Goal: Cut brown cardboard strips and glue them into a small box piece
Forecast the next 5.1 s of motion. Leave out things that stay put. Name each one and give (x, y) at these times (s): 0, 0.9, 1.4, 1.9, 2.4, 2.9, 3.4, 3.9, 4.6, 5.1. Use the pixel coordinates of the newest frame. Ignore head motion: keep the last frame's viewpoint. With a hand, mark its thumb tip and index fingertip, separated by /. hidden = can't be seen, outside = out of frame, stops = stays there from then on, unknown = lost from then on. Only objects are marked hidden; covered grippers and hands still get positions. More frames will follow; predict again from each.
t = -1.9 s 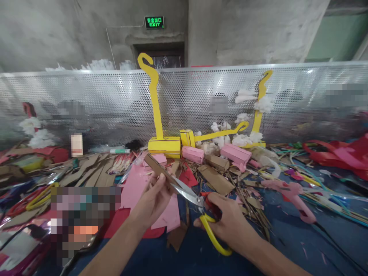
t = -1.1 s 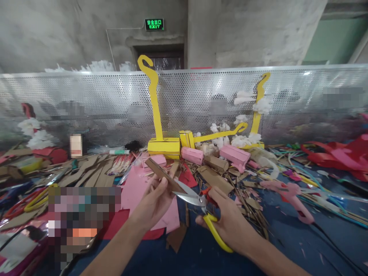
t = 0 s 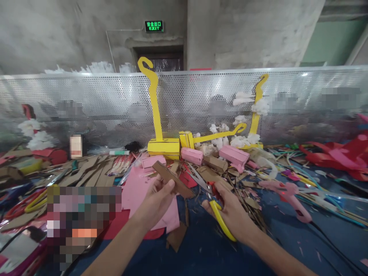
scissors with yellow and red handles: (210, 194) (198, 200) (198, 198) (200, 199) (200, 196) (202, 202) (202, 199) stops
creased brown cardboard piece: (173, 179) (175, 182) (173, 181) (181, 189) (180, 187) (181, 191) (181, 191) (183, 193) (186, 193) (186, 199)
left hand: (175, 181)/(174, 176) (179, 184)/(179, 177) (177, 183)/(176, 175) (184, 191)/(183, 184) (182, 189)/(181, 180) (183, 192)/(181, 188) (183, 193)/(182, 186) (190, 198)/(189, 192) (190, 197)/(191, 194) (193, 201)/(192, 193)
right hand: (204, 199)/(214, 199) (199, 224)/(211, 216) (198, 217)/(210, 216) (198, 219)/(210, 213) (199, 215)/(207, 206) (197, 219)/(211, 214) (198, 214)/(209, 207) (199, 211)/(211, 209) (199, 208)/(216, 211) (199, 210)/(210, 207)

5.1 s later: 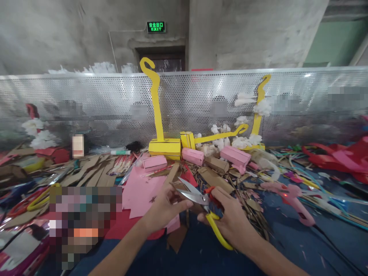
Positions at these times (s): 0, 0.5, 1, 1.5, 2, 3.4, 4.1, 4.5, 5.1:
scissors with yellow and red handles: (205, 201) (206, 201) (206, 203) (212, 195) (208, 199) (217, 188) (213, 192) (215, 193) (213, 196)
creased brown cardboard piece: (186, 199) (188, 198) (187, 199) (185, 193) (181, 189) (191, 202) stops
left hand: (194, 202)/(192, 194) (194, 204)/(193, 198) (196, 205)/(193, 200) (190, 195)/(189, 188) (184, 189)/(183, 181) (190, 199)/(197, 196) (193, 190)/(191, 179) (204, 212)/(206, 202) (207, 209)/(207, 209)
right hand: (200, 212)/(211, 208) (199, 211)/(214, 210) (198, 213)/(218, 215) (205, 199)/(216, 201) (201, 204)/(211, 204) (205, 196)/(207, 201) (201, 204)/(202, 207) (200, 205)/(205, 210) (197, 212)/(206, 214)

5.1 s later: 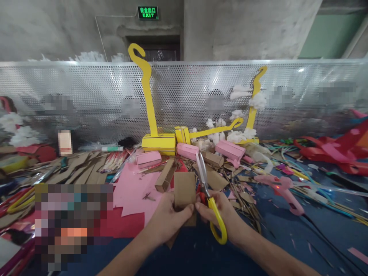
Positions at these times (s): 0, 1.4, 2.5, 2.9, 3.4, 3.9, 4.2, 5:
scissors with yellow and red handles: (207, 192) (206, 191) (203, 191) (212, 184) (216, 182) (214, 182) (211, 179) (193, 193)
creased brown cardboard piece: (185, 197) (181, 187) (179, 184) (190, 192) (194, 197) (191, 204) (179, 189) (160, 169)
left hand: (200, 205)/(201, 205) (193, 203)/(194, 202) (195, 203)/(193, 198) (204, 218)/(204, 210) (205, 218)/(205, 214) (199, 211)/(199, 214) (187, 187)/(185, 185) (172, 182)/(175, 183)
right hand: (190, 209)/(199, 209) (191, 210)/(197, 208) (190, 211)/(196, 208) (196, 196)/(201, 196) (199, 195)/(205, 195) (198, 196)/(206, 198) (199, 189)/(201, 193) (196, 211)/(200, 206)

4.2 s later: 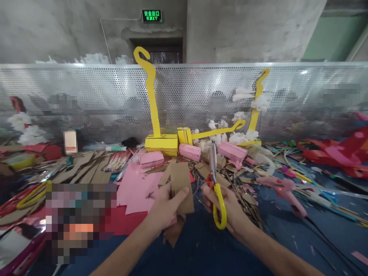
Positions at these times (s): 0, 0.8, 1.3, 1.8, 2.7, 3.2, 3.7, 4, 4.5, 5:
scissors with yellow and red handles: (214, 179) (196, 193) (195, 196) (195, 198) (194, 198) (197, 192) (194, 197) (195, 196) (197, 195) (200, 199)
creased brown cardboard piece: (182, 189) (164, 169) (161, 168) (159, 167) (158, 167) (158, 166) (160, 168) (160, 168) (167, 174) (169, 177)
left hand: (190, 187)/(188, 185) (176, 181)/(178, 183) (176, 181)/(178, 180) (173, 181)/(176, 183) (171, 180)/(172, 181) (172, 180)/(175, 181) (175, 182)/(177, 185) (174, 182)/(175, 183) (181, 188)/(185, 185) (184, 192)/(186, 189)
right hand: (202, 189)/(204, 193) (199, 211)/(203, 205) (198, 216)/(207, 212) (199, 217)/(208, 213) (197, 218)/(210, 216) (195, 217)/(202, 200) (194, 218)/(206, 214) (194, 219)/(207, 214) (193, 218)/(201, 200) (190, 216)/(208, 210)

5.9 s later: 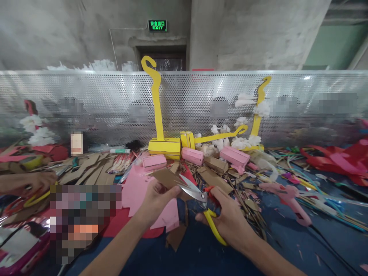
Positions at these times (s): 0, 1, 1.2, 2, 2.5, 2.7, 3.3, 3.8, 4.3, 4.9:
scissors with yellow and red handles: (204, 198) (205, 201) (206, 201) (214, 192) (211, 186) (210, 186) (204, 192) (208, 187) (206, 189) (205, 189)
left hand: (180, 187)/(180, 184) (180, 191)/(181, 189) (179, 191)/(182, 189) (177, 185)/(178, 181) (178, 183)/(177, 177) (178, 183)/(177, 178) (174, 181)/(175, 168) (176, 185)/(178, 171) (179, 179)/(173, 196) (182, 185)/(180, 176)
right hand: (199, 211)/(208, 203) (197, 211)/(216, 213) (197, 213)/(217, 214) (206, 198)/(213, 198) (202, 197)/(206, 196) (201, 198)/(204, 197) (201, 207)/(207, 200) (202, 200)/(206, 198) (200, 203)/(203, 198) (199, 204)/(203, 199)

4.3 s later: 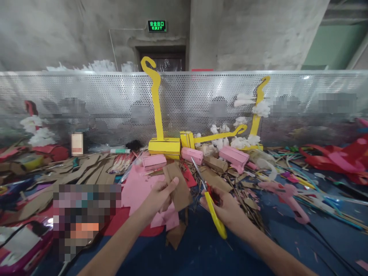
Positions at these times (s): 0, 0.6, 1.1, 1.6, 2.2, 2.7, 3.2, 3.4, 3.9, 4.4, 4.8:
scissors with yellow and red handles: (205, 188) (205, 188) (198, 196) (199, 196) (200, 200) (201, 199) (204, 198) (206, 192) (201, 199) (201, 199) (205, 199)
creased brown cardboard piece: (178, 186) (174, 178) (167, 170) (166, 170) (169, 173) (167, 172) (171, 175) (166, 172) (172, 176) (170, 177) (175, 179)
left hand: (179, 178)/(173, 195) (182, 184)/(179, 175) (178, 182)/(177, 180) (177, 182)/(177, 181) (182, 186)/(181, 185) (181, 185)/(178, 182) (182, 185)/(181, 182) (179, 181)/(177, 175) (185, 190)/(183, 184) (185, 189)/(185, 186) (187, 190)/(187, 185)
right hand: (199, 202)/(203, 197) (199, 203)/(203, 198) (198, 216)/(203, 198) (198, 217)/(204, 199) (196, 216)/(207, 210) (197, 214)/(209, 211) (201, 208)/(213, 211) (202, 209)/(208, 201) (197, 213)/(206, 207) (196, 213)/(211, 211) (200, 206)/(215, 209)

